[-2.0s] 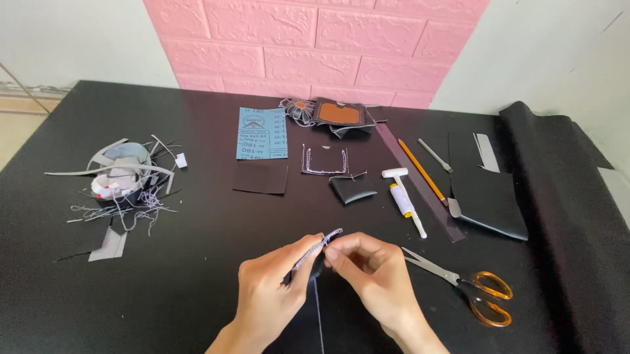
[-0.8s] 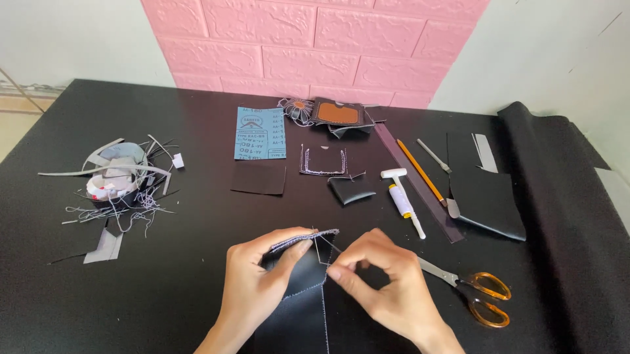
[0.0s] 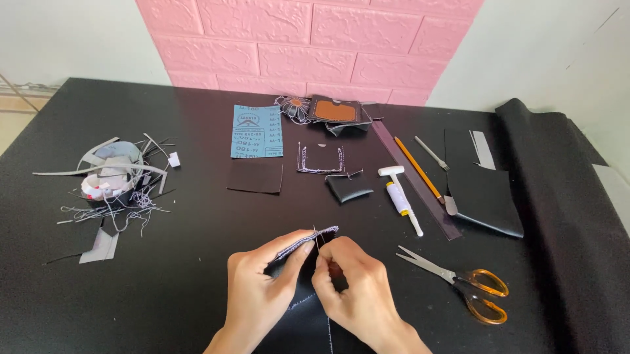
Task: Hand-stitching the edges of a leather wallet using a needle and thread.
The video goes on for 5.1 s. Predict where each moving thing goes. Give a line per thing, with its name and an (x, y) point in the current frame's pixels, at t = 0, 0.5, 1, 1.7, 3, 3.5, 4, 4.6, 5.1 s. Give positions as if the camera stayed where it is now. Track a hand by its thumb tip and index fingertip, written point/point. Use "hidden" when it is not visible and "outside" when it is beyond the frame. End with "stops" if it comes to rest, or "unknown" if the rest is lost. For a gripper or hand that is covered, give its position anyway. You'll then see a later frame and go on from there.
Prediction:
black leather wallet with white stitching: (306, 300) (304, 305) (304, 302) (302, 301) (304, 312) (296, 305) (298, 314) stops
sewing needle with white thread: (316, 237) (319, 233) (324, 244) (319, 239) (337, 207) (345, 212) (336, 228) (325, 248) (330, 253)
left hand: (307, 246)/(312, 233) (311, 253)/(319, 244) (314, 255)/(325, 246) (309, 248)/(319, 240) (318, 254)/(324, 248) (309, 247)/(317, 239) (315, 260)/(324, 239) (314, 253)/(319, 230) (309, 258)/(321, 227)
right hand: (322, 264)/(321, 270) (325, 262)/(325, 266) (344, 225)/(339, 228) (357, 217)/(349, 219) (340, 199)/(335, 213) (344, 217)/(342, 220) (339, 216)/(332, 216) (333, 256)/(331, 250) (339, 257)/(340, 256)

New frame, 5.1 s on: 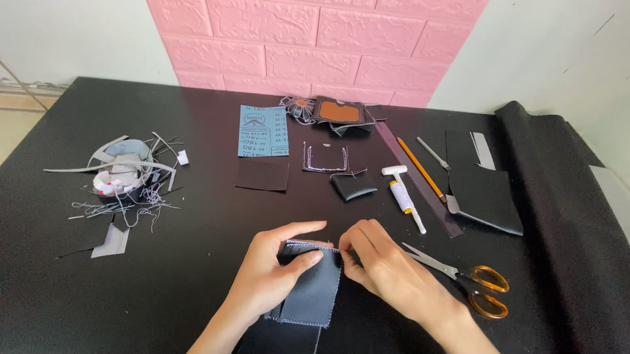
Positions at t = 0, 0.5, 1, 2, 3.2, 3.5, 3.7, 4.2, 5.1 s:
black leather wallet with white stitching: (307, 305) (309, 303) (306, 305) (308, 309) (317, 310) (323, 315) (326, 312) (319, 293) (316, 287)
sewing needle with white thread: (338, 250) hidden hidden (334, 257) (377, 192) (372, 193) (378, 184) (399, 171) (354, 251)
left hand: (317, 254)/(328, 225) (319, 254)/(331, 223) (319, 254)/(331, 218) (331, 265)/(332, 210) (337, 269)/(341, 267) (342, 278)/(346, 278) (339, 273)/(345, 274) (332, 253)/(331, 241) (318, 238)/(316, 230)
right hand: (346, 253)/(348, 252) (352, 242)/(361, 259) (347, 261)/(351, 263) (360, 230)/(332, 262) (371, 205)/(362, 209) (365, 202)/(359, 212) (372, 194)/(362, 201) (392, 183)/(377, 172) (350, 261)/(344, 259)

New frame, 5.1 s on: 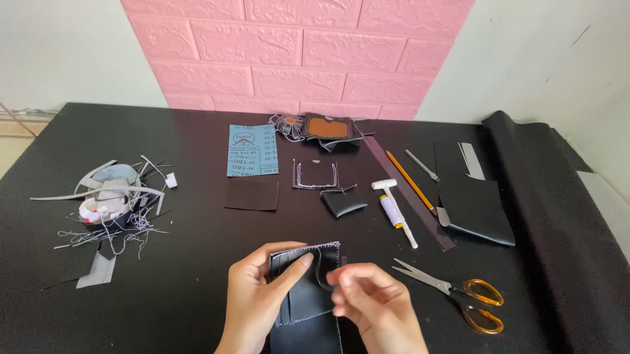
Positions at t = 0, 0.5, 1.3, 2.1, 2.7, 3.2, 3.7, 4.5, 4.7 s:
black leather wallet with white stitching: (306, 310) (306, 319) (308, 323) (298, 309) (304, 316) (295, 313) (293, 313) (297, 323) (297, 325)
sewing needle with white thread: (345, 269) (324, 267) (324, 268) (321, 270) (325, 275) (313, 256) (306, 252) (322, 280) (321, 283)
left hand: (307, 259)/(306, 250) (312, 264)/(308, 260) (312, 267)/(313, 265) (305, 268)/(310, 261) (312, 281)/(318, 270) (304, 264)/(309, 254) (299, 258)/(304, 247) (311, 281)/(314, 247) (311, 281)/(314, 252)
right hand: (341, 281)/(335, 278) (325, 279)/(322, 279) (325, 279)/(324, 283) (324, 286)/(321, 293) (329, 286)/(332, 298) (324, 275)/(325, 284) (319, 285)/(314, 289) (329, 256)/(331, 261) (331, 251)/(329, 259)

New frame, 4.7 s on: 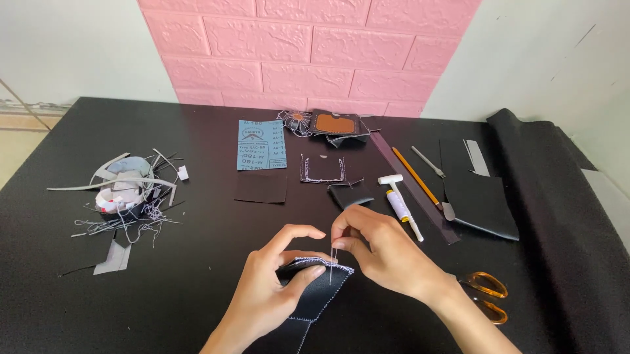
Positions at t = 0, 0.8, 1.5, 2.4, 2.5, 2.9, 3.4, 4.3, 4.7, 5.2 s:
sewing needle with white thread: (331, 269) (326, 259) (339, 225) (355, 188) (360, 195) (358, 237) (323, 256) stops
left hand: (322, 267)/(324, 240) (318, 260)/(315, 234) (316, 252)/(312, 248) (318, 251)/(317, 245) (310, 244)/(308, 236) (313, 245)/(306, 240) (314, 245)/(308, 241) (316, 249)/(311, 243) (316, 250)/(311, 244) (316, 252)/(315, 249)
right hand: (341, 240)/(339, 247) (327, 244)/(318, 249) (345, 208)/(341, 219) (364, 191)/(353, 187) (368, 215)/(358, 191) (354, 252)/(355, 255) (326, 261)/(323, 267) (327, 261)/(321, 260) (328, 262)/(319, 257) (328, 266)/(322, 263)

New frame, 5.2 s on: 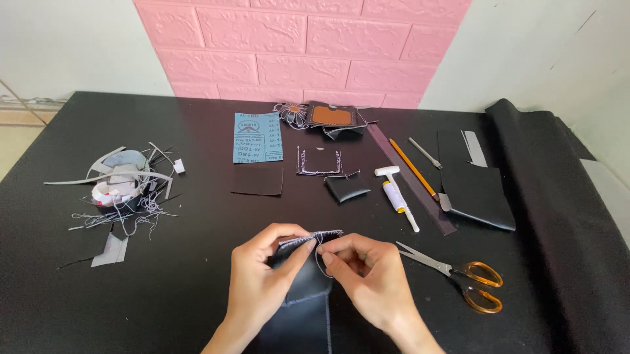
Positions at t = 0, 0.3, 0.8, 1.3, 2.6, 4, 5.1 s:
black leather wallet with white stitching: (307, 295) (304, 287) (302, 287) (306, 290) (296, 291) (295, 290) (291, 298)
left hand: (312, 243)/(310, 239) (309, 251)/(315, 244) (309, 251)/(318, 246) (319, 253)/(322, 245) (306, 244)/(311, 228) (311, 248)/(309, 241) (308, 247)/(294, 231)
right hand: (323, 256)/(318, 254) (329, 256)/(323, 262) (331, 257)/(329, 268) (327, 249)/(322, 260) (334, 255)/(336, 256) (343, 244)/(349, 251) (312, 229)/(312, 235)

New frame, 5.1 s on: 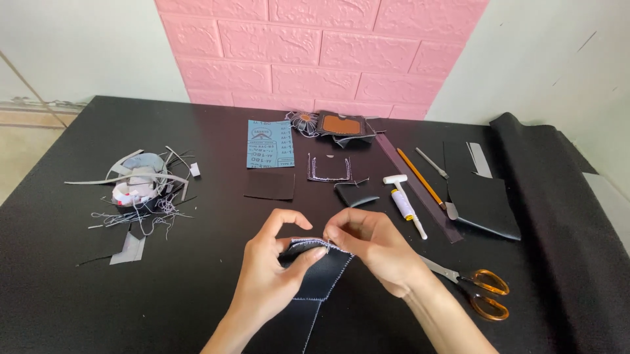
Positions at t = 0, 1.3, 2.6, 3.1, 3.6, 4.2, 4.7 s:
black leather wallet with white stitching: (306, 298) (322, 302) (331, 312) (325, 325) (328, 302) stops
sewing needle with white thread: (328, 243) (353, 184) hidden hidden (399, 206) (355, 245) (341, 246)
left hand: (323, 249)/(309, 233) (336, 256)/(336, 246) (349, 261)/(349, 253) (334, 269)/(307, 286) (336, 250)/(339, 240) (331, 244)/(329, 242) (333, 245)/(332, 245)
right hand: (326, 232)/(326, 238) (349, 180)/(349, 198) (334, 199)/(344, 208) (322, 229)/(323, 240) (389, 208)/(380, 191) (355, 254)/(350, 255) (344, 256)/(340, 254)

